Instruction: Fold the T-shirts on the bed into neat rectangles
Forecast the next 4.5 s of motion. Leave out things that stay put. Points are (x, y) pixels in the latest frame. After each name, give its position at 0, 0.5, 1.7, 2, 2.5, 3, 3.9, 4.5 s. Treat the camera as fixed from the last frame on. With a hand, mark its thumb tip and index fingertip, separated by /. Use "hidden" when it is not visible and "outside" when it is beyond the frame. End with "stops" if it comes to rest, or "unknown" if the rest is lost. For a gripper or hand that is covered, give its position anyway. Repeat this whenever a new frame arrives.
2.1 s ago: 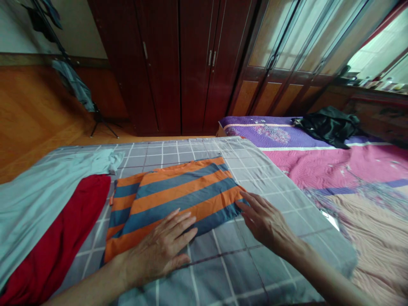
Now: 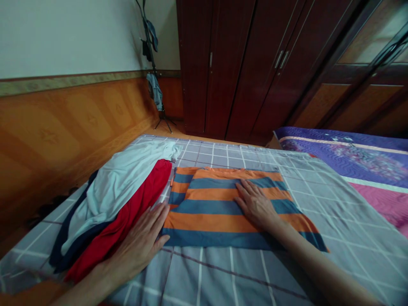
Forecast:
orange and blue striped T-shirt: (229, 207) (229, 207) (231, 208) (245, 188) (246, 192) (249, 207) (247, 208) (216, 196)
left hand: (167, 234)/(172, 208) (212, 218)/(217, 199) (203, 174)/(201, 175) (213, 155)/(213, 153) (187, 204)/(203, 196) (204, 216)/(212, 215) (237, 211)/(240, 192) (183, 197)/(189, 195)
right hand: (236, 198)/(236, 185) (246, 213)/(246, 194) (271, 185)/(272, 187) (292, 176)/(295, 176) (305, 220)/(314, 234) (327, 241)/(333, 254) (312, 220)/(304, 220) (193, 220)/(182, 203)

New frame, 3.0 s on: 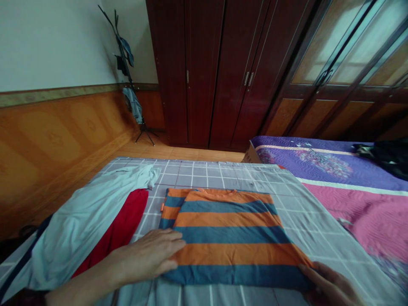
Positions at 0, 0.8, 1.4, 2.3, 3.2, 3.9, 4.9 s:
orange and blue striped T-shirt: (226, 236) (226, 232) (189, 227) (190, 228) stops
left hand: (178, 262)/(187, 257) (208, 257)/(214, 227) (154, 241)/(164, 234) (156, 246)/(156, 230) (170, 199)/(168, 200) (193, 219)/(194, 199) (175, 266)/(187, 236)
right hand: (296, 261)/(303, 273) (282, 243)/(276, 241) (168, 266)/(156, 243) (177, 271)/(165, 268) (185, 294)/(178, 250) (187, 265)/(177, 255) (209, 230)/(202, 222)

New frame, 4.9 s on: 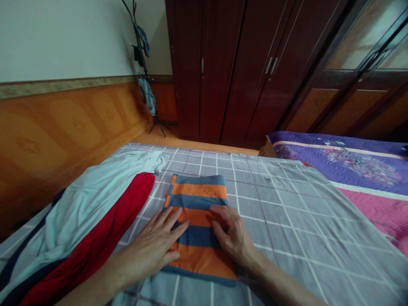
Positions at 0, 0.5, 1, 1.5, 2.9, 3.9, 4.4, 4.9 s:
left hand: (177, 253)/(191, 224) (189, 261)/(190, 221) (205, 262)/(203, 219) (204, 263)/(203, 220) (203, 261)/(203, 219) (202, 260)/(202, 220) (194, 244)/(193, 211) (182, 207)/(177, 188)
right hand: (216, 222)/(208, 212) (211, 225)/(209, 210) (211, 205)/(210, 189) (198, 190)/(203, 175) (211, 215)/(216, 194) (212, 234)/(223, 210) (201, 282)/(200, 244) (225, 255)/(229, 243)

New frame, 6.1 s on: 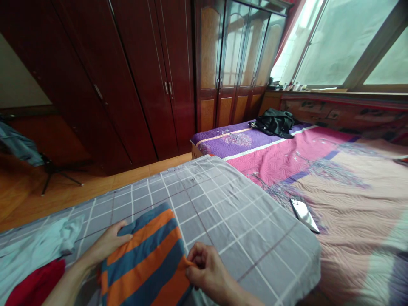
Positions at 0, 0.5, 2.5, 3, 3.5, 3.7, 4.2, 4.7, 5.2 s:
orange and blue striped T-shirt: (145, 259) (223, 206) (204, 192) stops
pale blue-grey T-shirt: (32, 247) (32, 247) (32, 247) (32, 247) (32, 247) hidden hidden (15, 279) (98, 263)
left hand: (135, 233)/(136, 229) (200, 184)/(197, 181) (217, 209)/(210, 184) (211, 209)/(204, 189) (68, 247)/(66, 242) (21, 271)/(19, 274) outside (57, 196)/(69, 198) (148, 222)/(151, 206)
right hand: (189, 272)/(190, 263) (258, 209)/(256, 210) unknown

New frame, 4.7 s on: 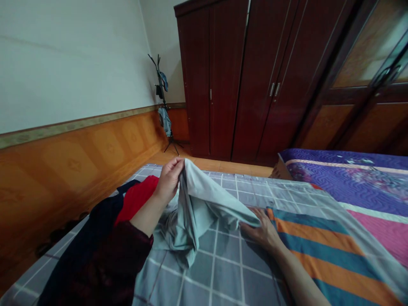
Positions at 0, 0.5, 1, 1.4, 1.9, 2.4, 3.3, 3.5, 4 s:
pale blue-grey T-shirt: (194, 208) (191, 223) (206, 220) (210, 225) (212, 231) (207, 222) (205, 228) (200, 226) (187, 226)
left hand: (185, 161)/(187, 165) (215, 213)/(222, 201) (246, 198)/(236, 197) (244, 205)/(238, 200) (222, 211)/(218, 200) (160, 193)/(156, 185) (182, 197)/(182, 195) (165, 191)/(165, 187) (154, 191)/(154, 187)

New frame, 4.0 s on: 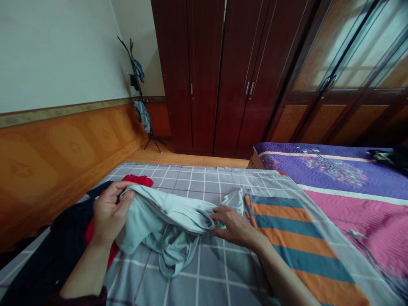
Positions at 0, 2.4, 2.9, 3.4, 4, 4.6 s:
pale blue-grey T-shirt: (172, 221) (196, 221) (192, 225) (188, 230) (197, 216) (195, 207)
left hand: (134, 190)/(133, 186) (116, 246)/(119, 251) unknown

